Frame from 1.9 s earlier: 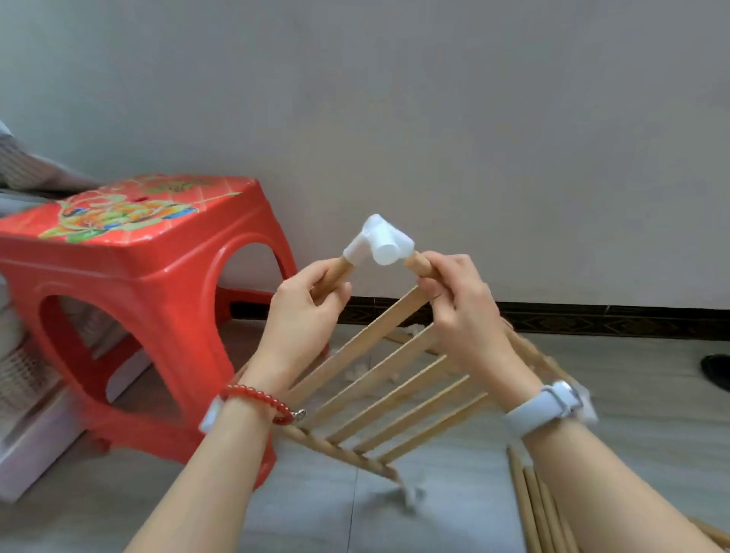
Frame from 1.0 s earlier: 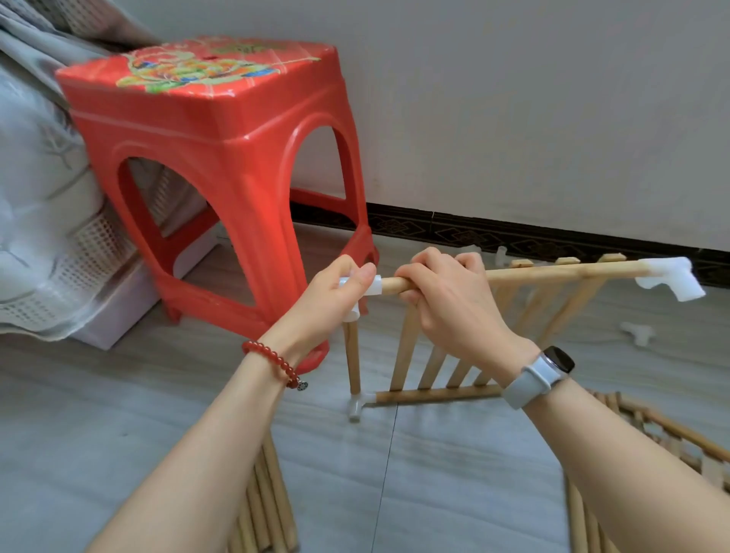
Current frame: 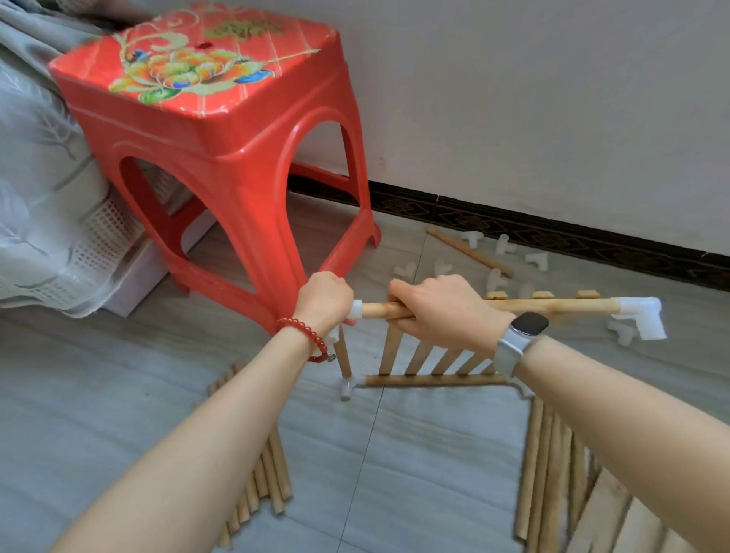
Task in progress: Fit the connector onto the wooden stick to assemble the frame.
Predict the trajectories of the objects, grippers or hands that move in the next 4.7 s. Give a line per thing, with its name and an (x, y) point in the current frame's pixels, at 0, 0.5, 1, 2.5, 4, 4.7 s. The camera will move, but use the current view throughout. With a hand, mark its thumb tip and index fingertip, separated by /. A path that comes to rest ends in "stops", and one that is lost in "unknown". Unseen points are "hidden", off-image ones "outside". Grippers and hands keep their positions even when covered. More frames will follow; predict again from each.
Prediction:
slatted wooden rack frame: (468, 340) (477, 324) (478, 319) (470, 328) (453, 414) outside
white plastic corner connector: (349, 310) (356, 315) (362, 311) (370, 300) (355, 364) (293, 432)
left hand: (339, 290)/(348, 295) (337, 284)/(352, 290) (338, 279)/(350, 283) (358, 377)/(356, 352) (359, 354)/(342, 366) (285, 387)/(299, 429)
right hand: (384, 307)/(392, 298) (398, 308)/(397, 308) (404, 304)/(400, 307) (431, 368)/(416, 348) (392, 394)/(397, 365) (328, 478)/(344, 464)

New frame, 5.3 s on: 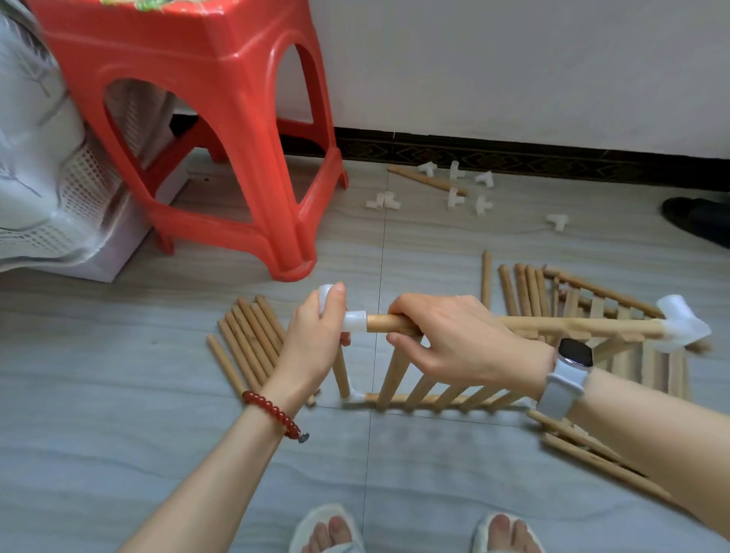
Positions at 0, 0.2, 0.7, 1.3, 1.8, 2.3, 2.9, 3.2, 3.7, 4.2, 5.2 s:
slatted wooden rack frame: (490, 359) (497, 380) (491, 395) (487, 403) (498, 398) (514, 377) (547, 371) (543, 379) (517, 372) (515, 384) (526, 422)
white plastic corner connector: (342, 315) (341, 340) (347, 351) (355, 344) (362, 339) (365, 352) (369, 369) (369, 368) (370, 354) (367, 348) (364, 397)
left hand: (337, 279)/(342, 316) (336, 306)/(339, 339) (341, 309)/(346, 341) (365, 300)/(355, 326) (375, 298)/(345, 293) (352, 295)/(353, 306) (349, 297)/(346, 308) (340, 290)/(339, 300) (353, 281)/(350, 294) (358, 272)/(366, 317) (368, 337)/(372, 341)
right hand: (386, 327)/(389, 318) (385, 355)/(389, 339) (389, 369)/(391, 348) (386, 362)/(407, 354) (394, 365)/(414, 358) (398, 361)/(413, 355) (401, 360)/(418, 349) (398, 364)/(413, 353) (371, 361)/(410, 347) (358, 343)/(407, 364) (383, 379)/(390, 375)

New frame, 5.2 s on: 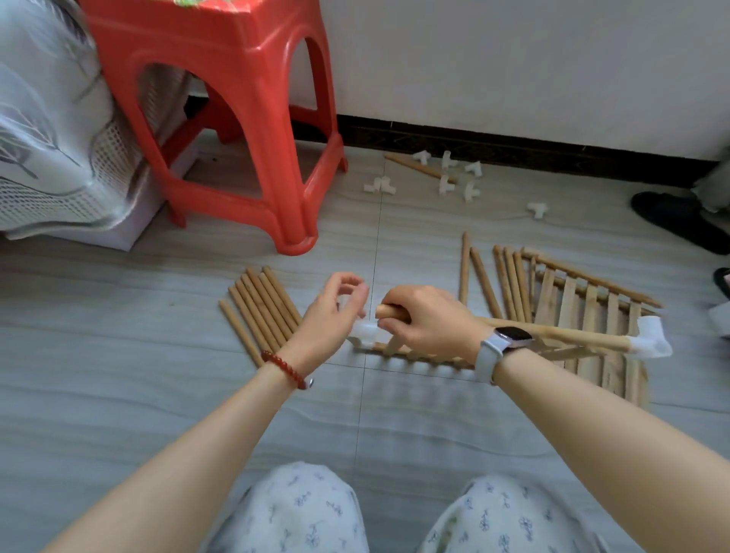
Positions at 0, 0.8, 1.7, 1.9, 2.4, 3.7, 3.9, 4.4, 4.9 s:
slatted wooden rack frame: (485, 344) (464, 310) (475, 320) (476, 321) (469, 327) (471, 319) (467, 318) (469, 317) (480, 306)
white plastic corner connector: (363, 328) (371, 264) hidden hidden (358, 274) (366, 269) (375, 263) (376, 264) (364, 274)
left hand: (368, 281)/(370, 286) (371, 264)/(348, 275) (388, 254)/(360, 278) (380, 251)/(348, 278) (349, 214)/(332, 239) (349, 219)/(358, 257) (351, 215)/(359, 251) (353, 217)/(361, 252) (341, 247)/(364, 276)
right hand: (378, 315)/(384, 314) (429, 245)/(433, 263) (429, 262)/(435, 281) (429, 259)/(435, 278) (426, 260)/(434, 280) (403, 260)/(412, 282) (404, 254)/(420, 283) (401, 249)/(423, 282) (420, 230)/(433, 262)

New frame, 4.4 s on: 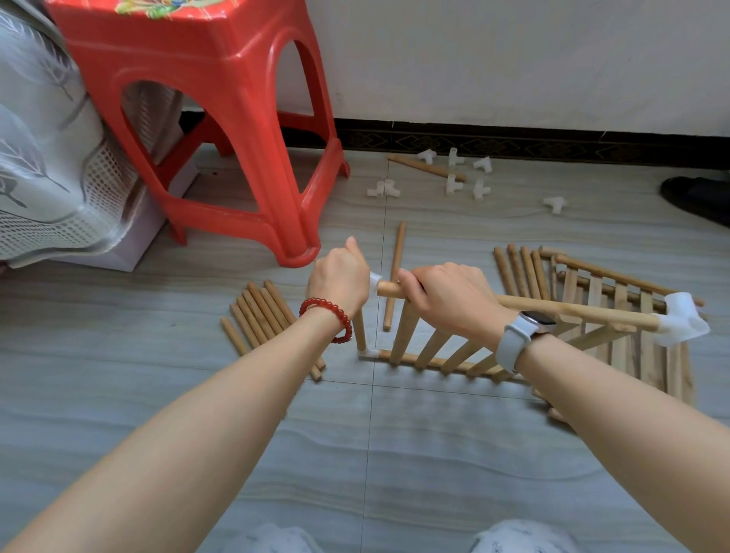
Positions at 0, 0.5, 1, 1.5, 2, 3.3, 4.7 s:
slatted wooden rack frame: (479, 337) (491, 325) (483, 330) (484, 358) (493, 361) stops
white plastic corner connector: (373, 280) (360, 293) (376, 298) (369, 323) (376, 314) (369, 318) (350, 322)
left hand: (344, 231)/(356, 268) (333, 264)/(360, 294) (356, 237)/(366, 290) (350, 263)/(361, 314) (350, 261)/(361, 302) (374, 262)/(372, 317) (378, 302)/(376, 322)
right hand: (398, 265)/(425, 300) (419, 242)/(435, 276) (402, 264)/(426, 294) (394, 295)/(420, 322) (400, 302)/(419, 326) (391, 325)/(414, 322) (412, 330)/(431, 331)

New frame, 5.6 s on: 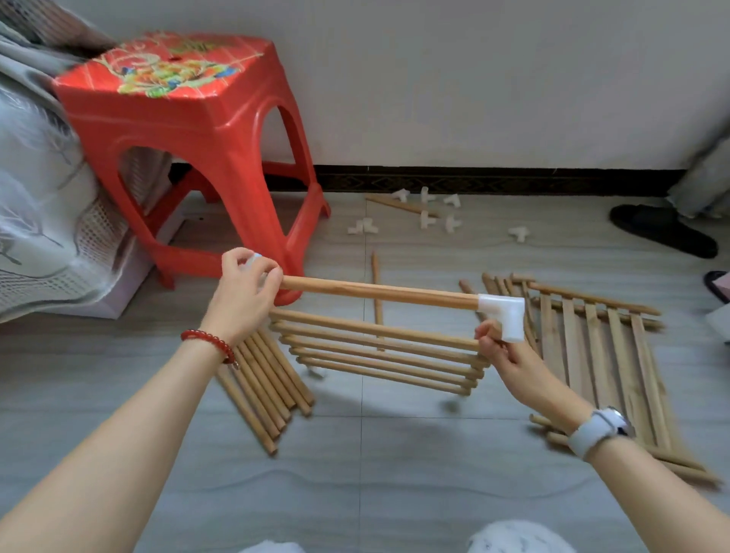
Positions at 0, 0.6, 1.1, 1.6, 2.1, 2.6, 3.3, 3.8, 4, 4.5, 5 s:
slatted wooden rack frame: (382, 348) (403, 355) (401, 356) (397, 353) (394, 364) (411, 352) (408, 339) (440, 393) (441, 410) (446, 428) (446, 419)
white plastic corner connector: (251, 265) (296, 304) (306, 316) (318, 321) (310, 325) (290, 305) (246, 325) (337, 329) (330, 371) (326, 392) (327, 393)
left hand: (278, 269)/(282, 274) (291, 267)/(302, 286) (291, 261)/(308, 298) (292, 264)/(293, 288) (291, 268)/(298, 300) (392, 280)/(380, 284) (375, 280)/(371, 290) (341, 312)/(345, 328) (328, 356)/(331, 370) (310, 342)/(312, 390) (330, 343)/(310, 390)
right hand: (477, 332)/(472, 339) (537, 274)/(515, 284) (413, 277)/(428, 314) (351, 286)/(369, 317) (484, 286)/(483, 279) (535, 283)/(535, 313) (474, 287)/(476, 277) (374, 347)/(381, 334) (359, 376)/(363, 367) (357, 404)/(376, 401) (360, 396)/(379, 395)

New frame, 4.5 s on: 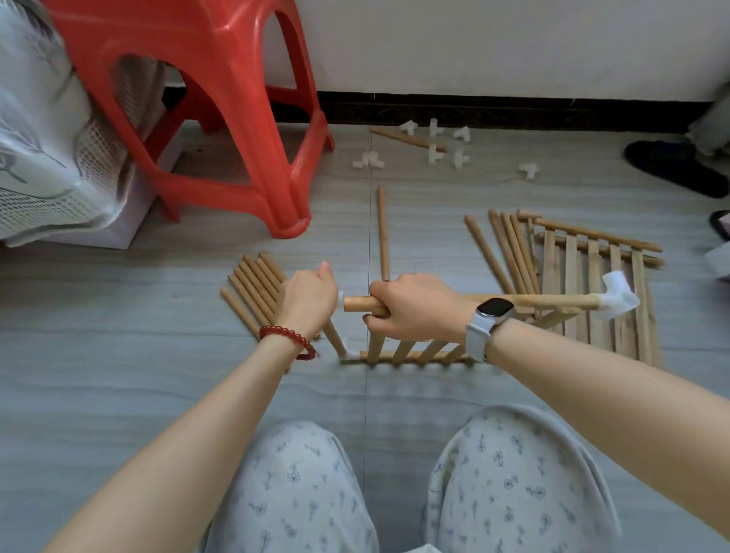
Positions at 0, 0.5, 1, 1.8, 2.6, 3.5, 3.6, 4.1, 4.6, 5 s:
white plastic corner connector: (339, 300) (340, 300) (345, 307) hidden (344, 284) (322, 282) (326, 284) (336, 280) (338, 283) (330, 280)
left hand: (323, 255)/(326, 298) (342, 255)/(324, 296) (355, 265)/(336, 300) (337, 268)/(316, 282) (357, 271)/(338, 272) (336, 285)/(321, 276) (343, 289)/(324, 270) (343, 283)/(330, 270) (325, 295)/(345, 274) (331, 296)/(346, 286)
right hand: (368, 311)/(386, 308) (371, 305)/(389, 303) (374, 308)/(395, 308) (370, 302)/(388, 300) (375, 306)/(396, 307) (373, 295)/(393, 298) (372, 295)/(394, 297) (375, 299)/(397, 301) (375, 305)/(395, 307) (377, 307)/(395, 308)

